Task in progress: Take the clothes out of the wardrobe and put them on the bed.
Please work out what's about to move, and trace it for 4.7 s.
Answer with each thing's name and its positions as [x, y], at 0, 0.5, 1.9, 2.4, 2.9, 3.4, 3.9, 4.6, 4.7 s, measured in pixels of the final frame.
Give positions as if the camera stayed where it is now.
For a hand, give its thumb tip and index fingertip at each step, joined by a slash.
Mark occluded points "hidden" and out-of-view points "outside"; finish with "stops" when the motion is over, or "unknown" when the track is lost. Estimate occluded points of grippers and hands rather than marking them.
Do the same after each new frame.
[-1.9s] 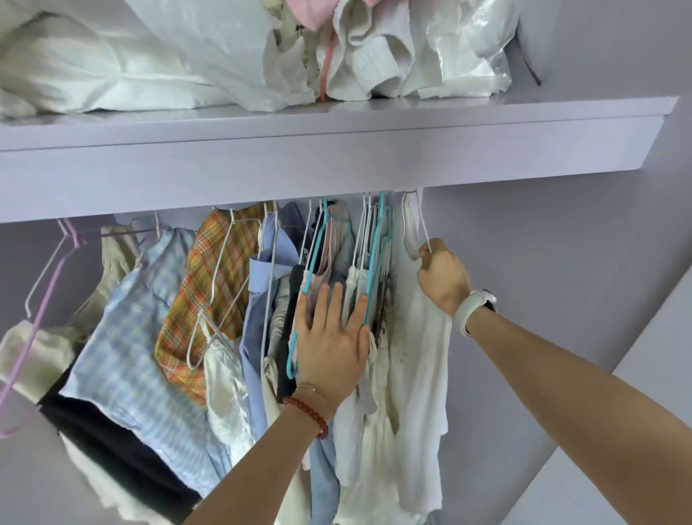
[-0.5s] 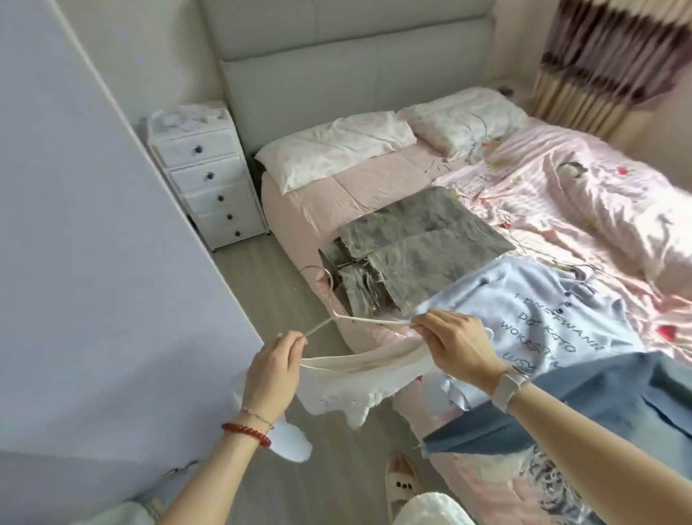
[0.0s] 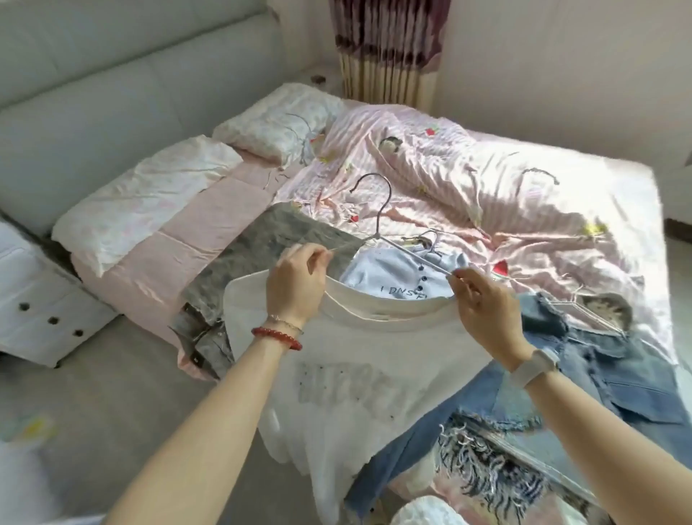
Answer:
white long-sleeve shirt on wire hanger: [351, 384] [400, 332] [342, 339] stops
left hand: [325, 251]/[322, 255] [387, 198]/[391, 175] [276, 340]/[265, 323] outside unknown
right hand: [453, 276]/[451, 274] [504, 210]/[498, 209] [327, 306]/[325, 293] outside unknown

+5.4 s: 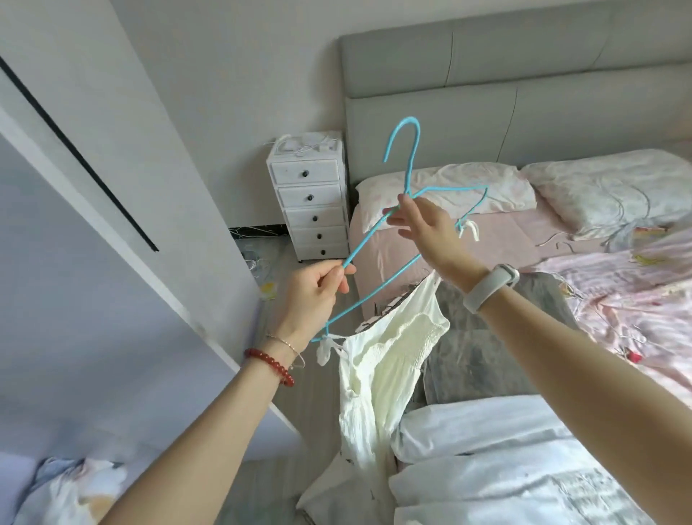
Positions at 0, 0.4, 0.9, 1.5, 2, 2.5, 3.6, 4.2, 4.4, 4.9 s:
cream strappy dress on teal hanger: [378, 401] [364, 341] [329, 242] [420, 215] [486, 228] [445, 266] [412, 275] stops
left hand: [332, 268]/[352, 271] [345, 214]/[364, 215] [366, 108]/[367, 98] [438, 164]/[432, 156] [511, 179]/[507, 166] [490, 267]/[488, 257] [391, 296]/[387, 280] outside outside outside
right hand: [402, 198]/[389, 212] [358, 144]/[351, 146] [385, 31]/[371, 32] [553, 64]/[549, 78] [639, 128]/[632, 138] [613, 251]/[624, 250] [419, 290]/[418, 279] [160, 489]/[143, 478] outside outside

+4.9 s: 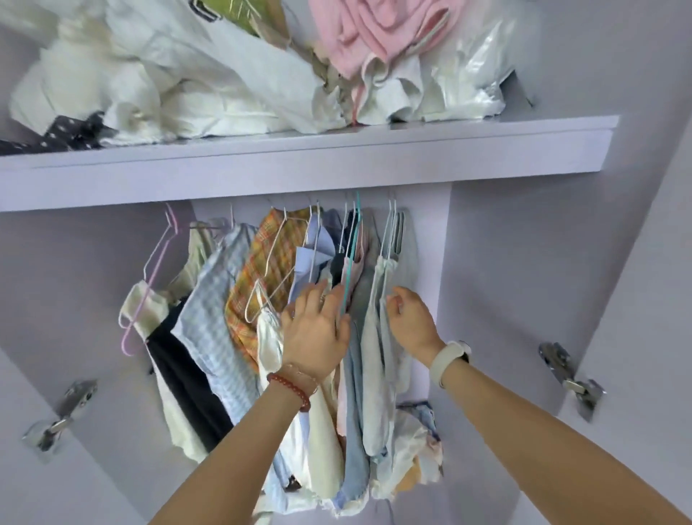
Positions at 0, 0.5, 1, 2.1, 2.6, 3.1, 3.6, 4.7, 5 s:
grey dog-print T-shirt on wire hanger: [404, 276] [426, 321] [441, 338] outside hidden hidden hidden hidden hidden
right hand: [390, 297]/[386, 305] [400, 267]/[401, 273] [445, 302]/[447, 312] unknown

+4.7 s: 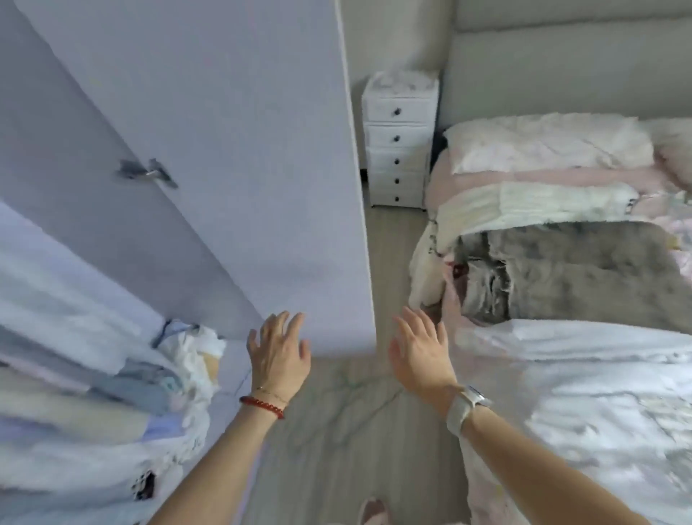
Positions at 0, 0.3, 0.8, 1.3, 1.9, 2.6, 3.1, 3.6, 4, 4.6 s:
white T-shirt with pink paw prints on hanger: outside outside outside [10, 270] [102, 272] [411, 341] [646, 366] outside [686, 429] [686, 402]
left hand: [302, 336]/[300, 308] [107, 340]/[95, 316] outside outside outside [369, 283]/[371, 287] outside outside [669, 442]/[673, 421] [520, 318]/[516, 296]
right hand: [390, 335]/[391, 308] [199, 296]/[194, 274] outside outside [105, 220]/[112, 222] [492, 319]/[492, 316] outside outside outside [623, 336]/[629, 323]

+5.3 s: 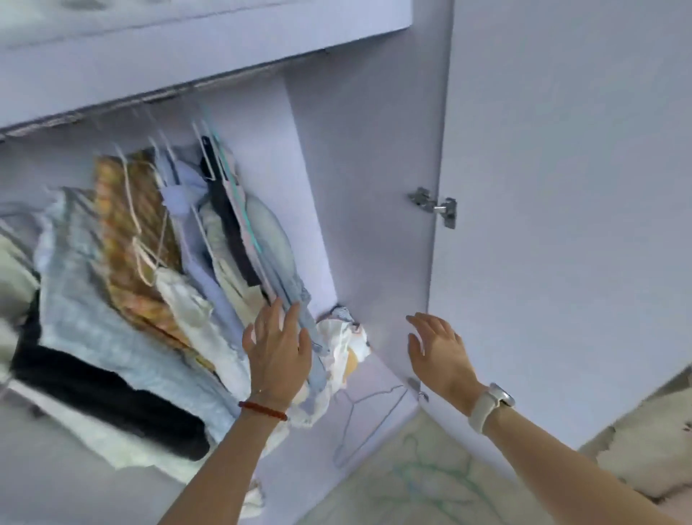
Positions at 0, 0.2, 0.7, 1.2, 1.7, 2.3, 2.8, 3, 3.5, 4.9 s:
light blue jeans on teal hanger: [283, 265] [283, 265] [283, 265] [307, 233] [421, 359] [564, 517] outside outside outside outside
left hand: [300, 334]/[294, 308] [242, 288]/[237, 270] [220, 246]/[195, 214] [227, 247]/[196, 213] [352, 269]/[343, 248] [580, 412]/[575, 430] outside outside unknown
right hand: [411, 333]/[407, 311] [332, 278]/[325, 267] [241, 185]/[246, 185] [305, 160]/[291, 162] [428, 285]/[442, 308] [684, 504]/[673, 487] outside unknown

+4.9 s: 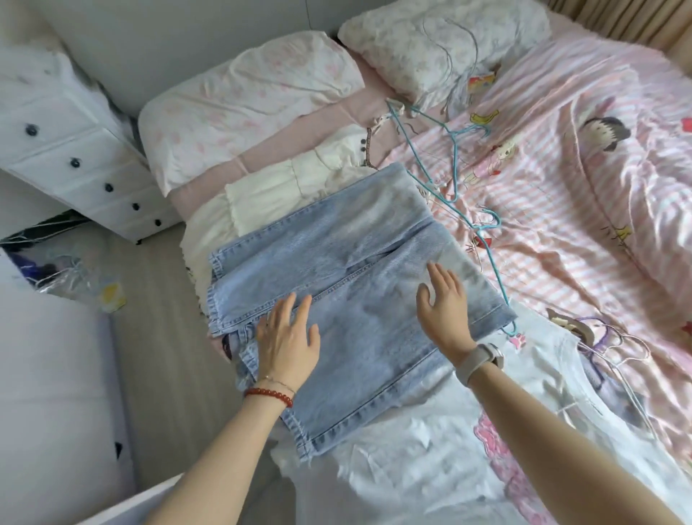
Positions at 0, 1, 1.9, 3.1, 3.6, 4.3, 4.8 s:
pink lettered T-shirt on wire hanger: hidden hidden hidden outside outside outside [502, 463]

